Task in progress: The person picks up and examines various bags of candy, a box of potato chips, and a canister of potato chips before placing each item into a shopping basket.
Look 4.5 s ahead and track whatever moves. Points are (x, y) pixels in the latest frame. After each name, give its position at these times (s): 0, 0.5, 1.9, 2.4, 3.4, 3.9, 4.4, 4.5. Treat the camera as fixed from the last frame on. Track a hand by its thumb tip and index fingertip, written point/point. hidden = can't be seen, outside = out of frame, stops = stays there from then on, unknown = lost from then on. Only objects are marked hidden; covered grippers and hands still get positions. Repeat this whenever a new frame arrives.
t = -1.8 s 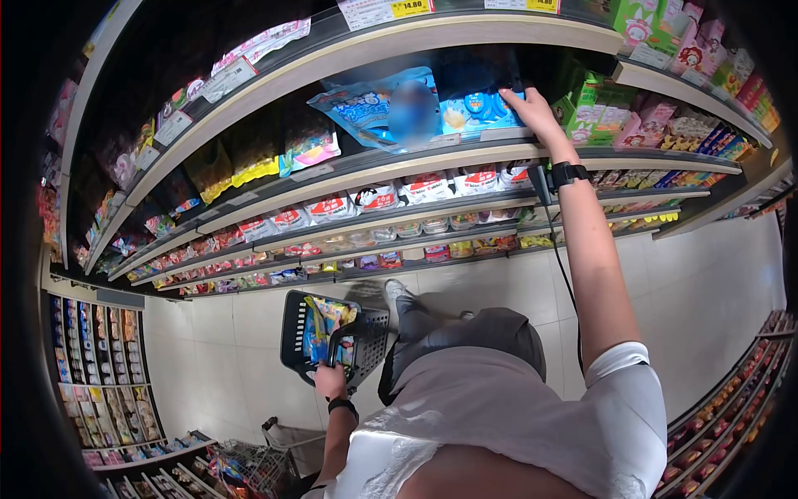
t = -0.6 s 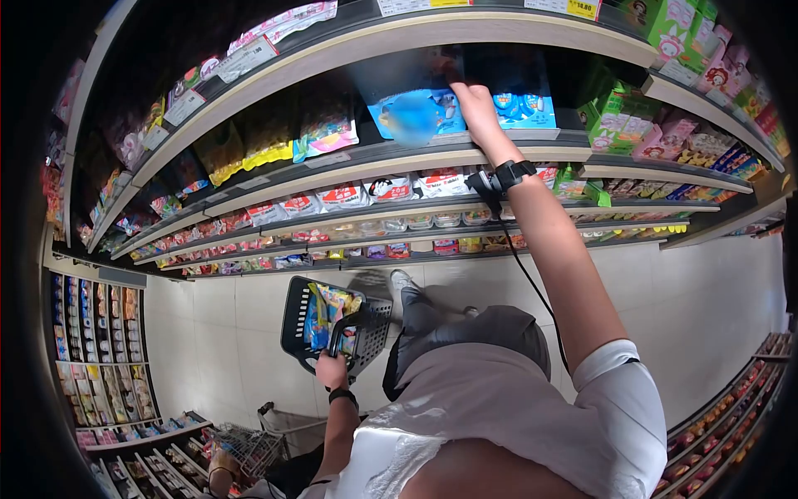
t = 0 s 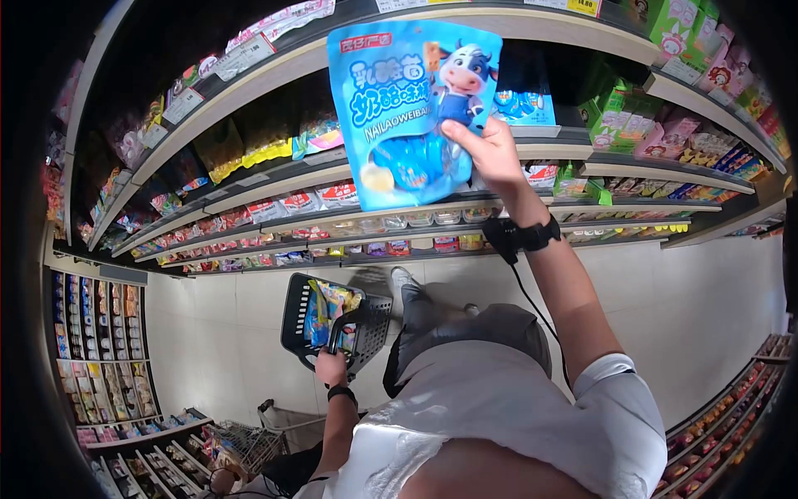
blue candy pouch with cartoon cow: (411, 112) (444, 188) (446, 193) stops
right hand: (445, 129)/(437, 123) (502, 194)/(472, 190) (487, 252)/(476, 203) (488, 249)/(476, 207) (490, 236)/(475, 201) stops

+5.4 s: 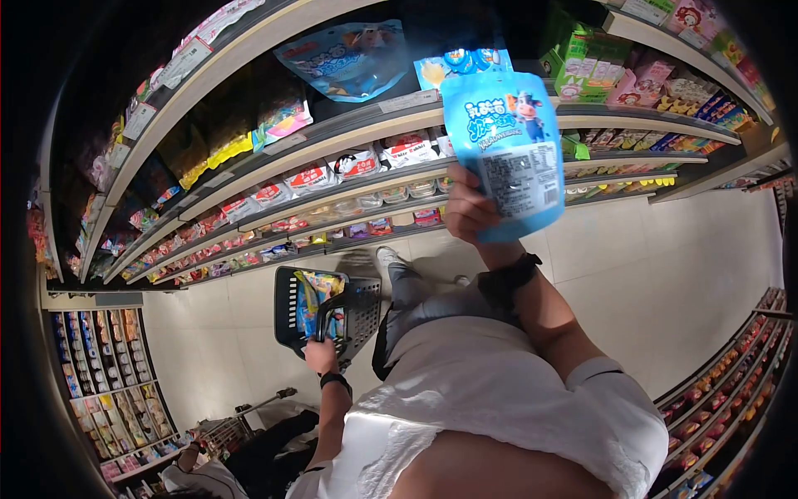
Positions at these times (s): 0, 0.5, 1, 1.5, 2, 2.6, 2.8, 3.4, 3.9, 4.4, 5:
blue candy pouch with cartoon cow: (506, 152) (504, 152) (481, 165) (465, 150) (451, 153) (422, 176) (320, 218) (338, 332) hidden hidden hidden
dark plastic shopping basket: (325, 313) (328, 315) (328, 333) (328, 333) (328, 333) (328, 333) (328, 333) (328, 333) (367, 328) (392, 357) (385, 435)
left hand: (326, 339)/(316, 337) (332, 329)/(316, 330) (428, 190)/(436, 186) (408, 143)/(426, 142) (374, 153)/(399, 146) (427, 229)/(415, 201) (337, 253)/(322, 242) (313, 309)/(320, 320) (309, 309)/(316, 320) (318, 312)/(321, 321) (372, 345)/(362, 349)
right hand: (491, 165)/(477, 184) (497, 173)/(469, 187) (480, 182)/(449, 219) (527, 198)/(508, 159) (501, 194)/(495, 160) (481, 206)/(471, 188) (480, 210)/(467, 191) (477, 213)/(461, 200) (502, 226)/(486, 213) (520, 265)/(503, 251) (543, 390)/(531, 375)

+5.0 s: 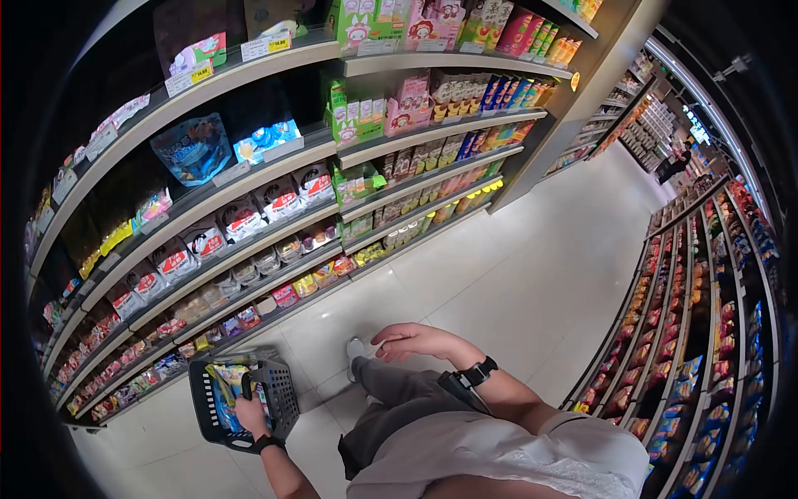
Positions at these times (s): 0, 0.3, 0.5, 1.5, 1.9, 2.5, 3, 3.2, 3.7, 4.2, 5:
dark plastic shopping basket: (243, 399) (275, 402) (313, 390) (444, 304) (440, 244) (456, 214) (511, 130) stops
white and brown potato chip box: (440, 97) (440, 97) (440, 97) (440, 97) (440, 97) (440, 97) (440, 97) (440, 97) (448, 93) (485, 109) (491, 111)
left hand: (255, 392)/(250, 401) (292, 410)/(283, 415) (327, 415)/(317, 421) (368, 334)/(366, 345) (395, 278)/(394, 291) (458, 245)/(454, 253) (458, 148)/(448, 147) (464, 92)/(451, 86) (456, 91)/(439, 86) (488, 88)/(476, 87) (477, 89)/(472, 86)
right hand: (387, 346)/(374, 343) (413, 340)/(399, 337) (414, 328)/(400, 327) (535, 199)/(526, 200) (518, 145)/(510, 146) (490, 135)/(482, 139) (495, 122)/(487, 125) (501, 125)/(492, 128) (513, 129)/(504, 130) (507, 124)/(491, 123) (511, 122)/(494, 125)

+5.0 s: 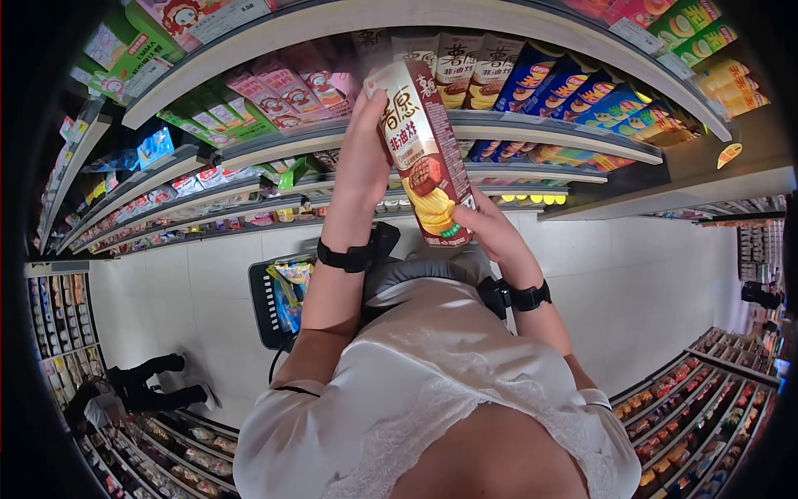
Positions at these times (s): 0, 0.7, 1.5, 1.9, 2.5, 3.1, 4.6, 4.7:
white and brown potato chip box: (421, 152) (446, 140) (455, 144) (456, 138) (426, 146) (420, 133) (414, 160) (419, 157)
left hand: (381, 93)/(394, 75) (407, 103)/(435, 97) (435, 117)/(455, 115) (448, 123)/(456, 115) (370, 106)/(449, 107) (378, 100)/(422, 93) (356, 110)/(425, 100) (365, 110)/(424, 105)
right hand: (454, 202)/(436, 179) (440, 217)/(466, 177) (455, 210)/(470, 173) (462, 212)/(484, 167) (439, 245)/(442, 184) (432, 224)/(450, 177) (448, 263)/(453, 182) (456, 261)/(457, 175)

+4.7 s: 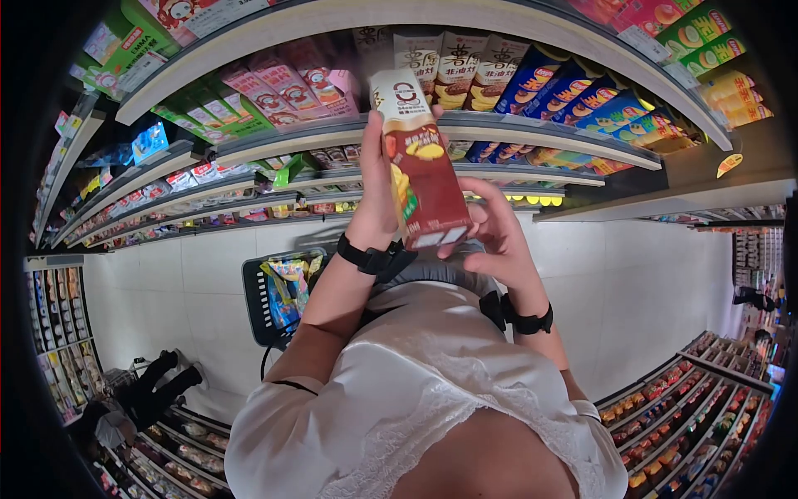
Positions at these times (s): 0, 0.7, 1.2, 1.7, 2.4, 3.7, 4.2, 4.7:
white and brown potato chip box: (419, 160) (409, 166) (256, 241) (300, 289) hidden hidden hidden hidden
blue potato chip canister with yellow lid: (526, 82) (526, 82) (526, 82) (526, 82) (526, 82) (545, 94) (563, 136) (489, 203)
left hand: (364, 110)/(426, 106) (351, 126)/(402, 120) (264, 226)/(238, 220) (311, 293)/(305, 293) (334, 277)/(330, 276) (326, 268)/(326, 272) (344, 249)/(331, 243) (461, 222)/(485, 210)
right hand: (455, 269)/(457, 180) (470, 254)/(463, 200) (475, 240)/(467, 223) (442, 243)/(434, 224) (484, 225)/(480, 202) (550, 106)/(578, 91) (618, 157)/(647, 151) (540, 150)/(544, 143)

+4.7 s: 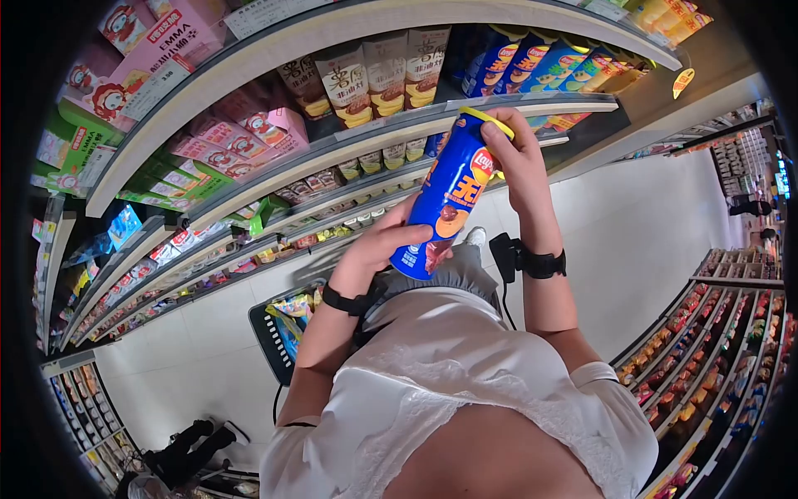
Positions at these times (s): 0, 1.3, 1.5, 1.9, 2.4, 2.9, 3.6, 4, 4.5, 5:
blue potato chip canister with yellow lid: (451, 193) (417, 198) (406, 191) (394, 195) (394, 195) (365, 213) (287, 331) hidden hidden hidden
left hand: (423, 221)/(447, 201) (372, 176)/(394, 164) (366, 176)/(376, 160) (374, 184)/(364, 161) (380, 189)/(362, 158) (332, 191)/(323, 170) (292, 326)/(271, 327) (316, 313)/(306, 314) (317, 309)/(320, 303) (333, 305)/(327, 304)
right hand: (480, 129)/(484, 120) (473, 185)/(398, 216) (451, 182)/(394, 217) (434, 191)/(388, 220) (432, 192)/(389, 210) (403, 210)/(380, 227) (337, 250)/(361, 257) (473, 391)/(496, 367) (468, 164)/(482, 162) (539, 138)/(544, 124)

